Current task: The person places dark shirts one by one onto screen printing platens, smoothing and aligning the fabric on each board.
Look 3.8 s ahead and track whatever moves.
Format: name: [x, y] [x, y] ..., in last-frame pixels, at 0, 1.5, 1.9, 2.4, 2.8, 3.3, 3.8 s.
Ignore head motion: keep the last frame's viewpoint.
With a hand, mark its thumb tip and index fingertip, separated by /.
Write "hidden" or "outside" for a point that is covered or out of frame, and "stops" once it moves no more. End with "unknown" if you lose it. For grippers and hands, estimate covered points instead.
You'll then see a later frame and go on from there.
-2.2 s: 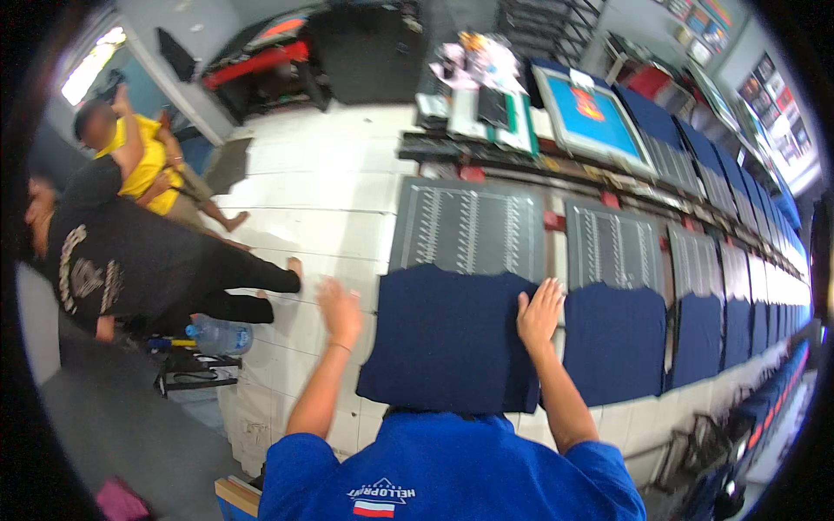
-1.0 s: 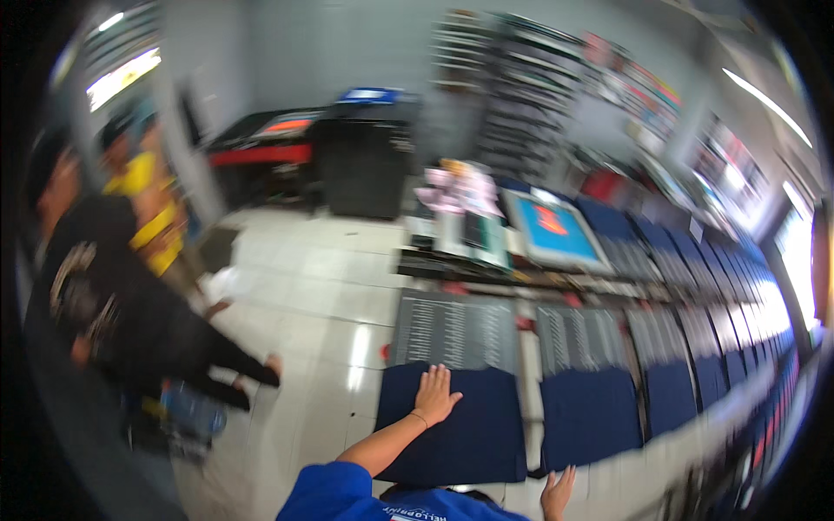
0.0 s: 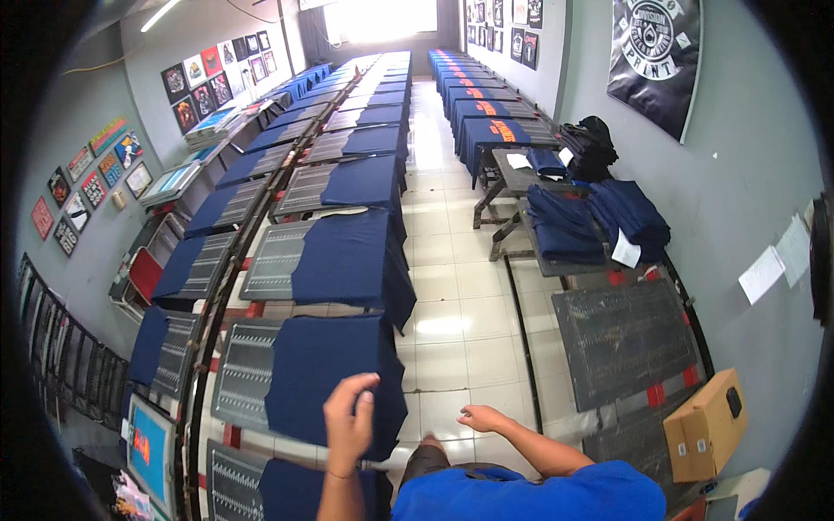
navy shirt with orange print: [493, 134] [480, 56] [498, 76] [489, 64] [479, 59] [492, 80] [539, 97]
left hand: [370, 396]/[375, 384] [462, 122]/[467, 121] [487, 115]/[497, 116] [491, 113]/[492, 113] [483, 108]/[487, 109] [498, 78]/[500, 77] [516, 45]/[519, 44]
right hand: [458, 421]/[464, 413] [474, 161]/[476, 166] [489, 117]/[489, 119] [476, 113]/[486, 121] [473, 111]/[478, 116] [482, 95]/[488, 102] [516, 70]/[520, 70]

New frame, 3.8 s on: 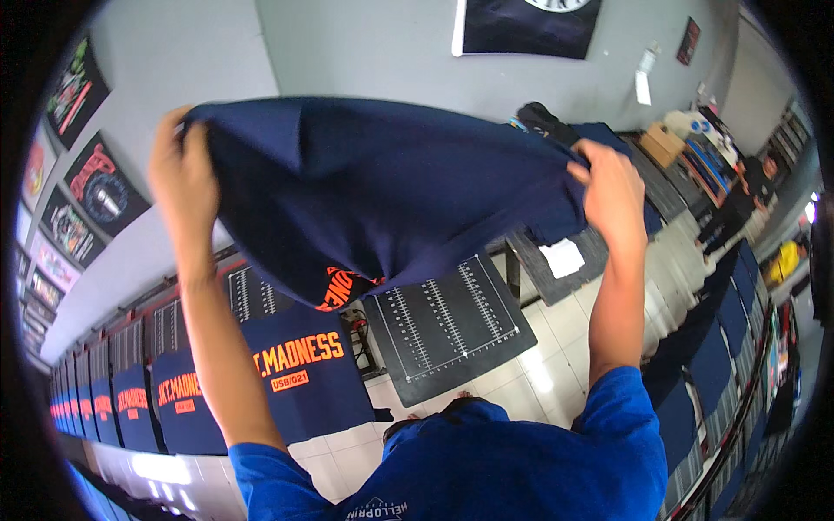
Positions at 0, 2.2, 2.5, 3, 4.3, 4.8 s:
navy shirt with orange print: [384, 189] [447, 304] [442, 310] [442, 308] [439, 321] [439, 321]
left hand: [192, 128]/[189, 117] [383, 409]/[389, 413] [387, 402]/[386, 410] [378, 357]/[370, 353] [345, 324]/[321, 317] [310, 414]/[290, 408]
right hand: [569, 166]/[574, 153] [532, 330]/[526, 333] [533, 329]/[533, 330] [506, 300]/[513, 291] [477, 264]/[489, 243] [448, 276]/[455, 254]

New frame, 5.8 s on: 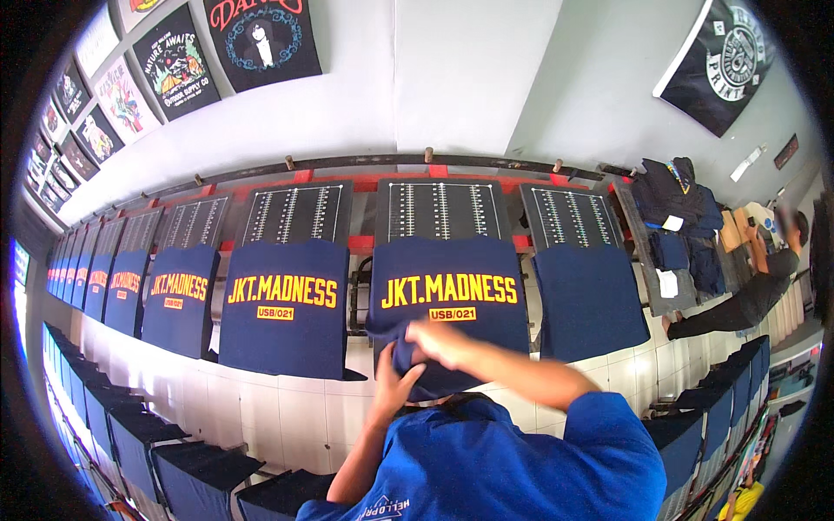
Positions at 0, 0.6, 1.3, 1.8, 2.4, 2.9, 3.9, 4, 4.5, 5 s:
navy shirt with orange print: [447, 310] [498, 251] [440, 293] [439, 310] [450, 312] [445, 314] [439, 322] [439, 322] [437, 315] [432, 318]
left hand: [417, 364]/[411, 352] [309, 299]/[322, 259] [364, 355]/[366, 356] [354, 386]/[362, 388] [390, 287]/[388, 284] [397, 256]/[393, 255] [349, 373]/[350, 384] [347, 372]/[349, 382] [347, 378]/[346, 380] [276, 418]/[274, 419]
right hand: [404, 329]/[404, 337] [654, 180]/[636, 174] [524, 340]/[516, 340] [524, 368]/[521, 369] [504, 280]/[509, 272] [486, 252]/[491, 249] [529, 363]/[521, 365] [531, 361]/[525, 362] [414, 288]/[434, 261] [475, 267]/[500, 251]

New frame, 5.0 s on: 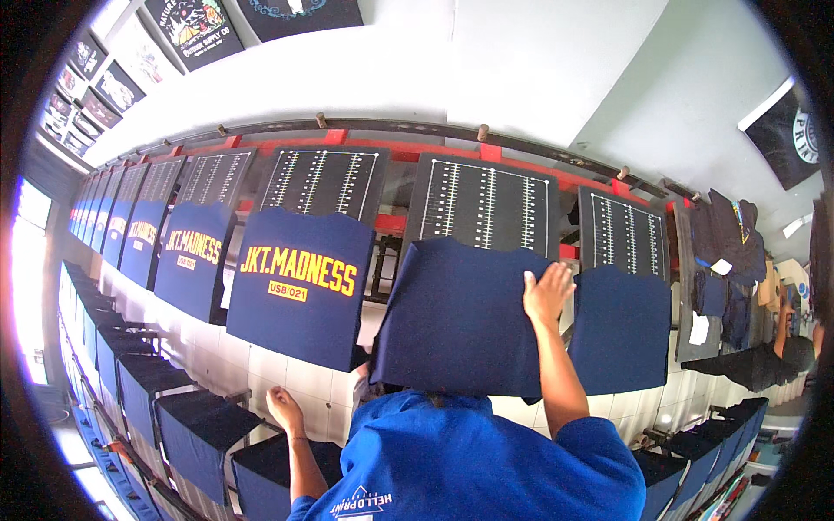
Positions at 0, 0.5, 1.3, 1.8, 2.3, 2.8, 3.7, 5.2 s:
navy shirt with orange print: [298, 287] [322, 284] [243, 136] [256, 240] [315, 259] [315, 264] [299, 295] [299, 286]
left hand: [281, 388]/[279, 387] [244, 312]/[247, 315] [166, 208]/[164, 196] [189, 319]/[189, 308] [245, 280]/[259, 284] [236, 289]/[242, 291] [252, 271]/[251, 262] [284, 218]/[280, 216]
right hand: [521, 273]/[552, 261] [277, 302]/[291, 287] [188, 44]/[205, 32] [362, 261]/[358, 254] [311, 298]/[319, 287] [372, 317]/[395, 317] [352, 288]/[364, 279] [350, 224]/[356, 224]

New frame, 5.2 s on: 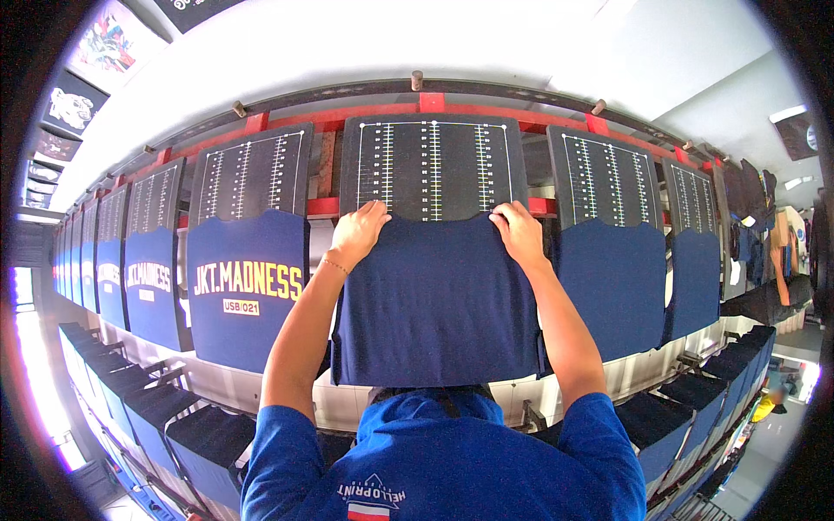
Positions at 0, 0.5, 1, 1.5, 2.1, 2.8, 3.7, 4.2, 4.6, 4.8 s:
navy shirt with orange print: [248, 292] [248, 292] [248, 292] [248, 292] [261, 295] [102, 185] [269, 261] [274, 279] [289, 304] [272, 302]
left hand: [389, 216]/[380, 214] [368, 224]/[349, 214] [329, 299]/[310, 280] [212, 358]/[206, 353] [210, 355]/[220, 352] [106, 249]/[101, 239] [205, 310]/[227, 314] [207, 349]/[214, 345] [216, 371]/[217, 369] [204, 344]/[205, 342]
right hand: [493, 215]/[498, 214] [516, 216]/[530, 212] [363, 278]/[378, 238] [464, 237]/[501, 214] [208, 388]/[223, 382] unknown

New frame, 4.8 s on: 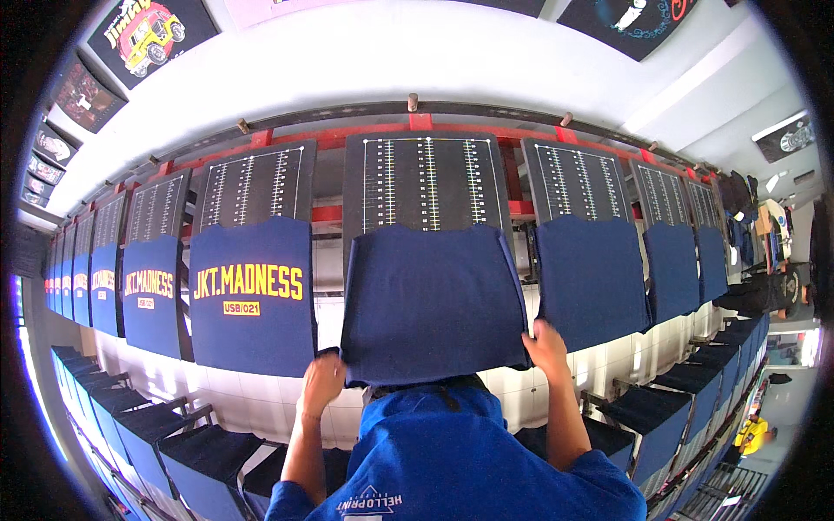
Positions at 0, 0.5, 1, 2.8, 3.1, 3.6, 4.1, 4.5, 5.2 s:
navy shirt with orange print: [252, 296] [252, 296] [252, 296] [252, 296] [262, 294] [233, 304] [196, 339] [157, 133] [173, 252]
left hand: [343, 363]/[340, 362] [390, 231]/[387, 222] [382, 226]/[379, 225] [221, 316]/[212, 312] [199, 306]/[199, 306] [191, 370]/[200, 362] [120, 303]/[114, 296] [48, 187]/[46, 179] unknown
right hand: [525, 333]/[536, 326] [487, 232]/[496, 224] [489, 221]/[495, 220] [500, 231]/[528, 217] [344, 299]/[360, 284] [196, 375]/[212, 379] [271, 499]/[280, 479] outside [265, 19]/[262, 25]

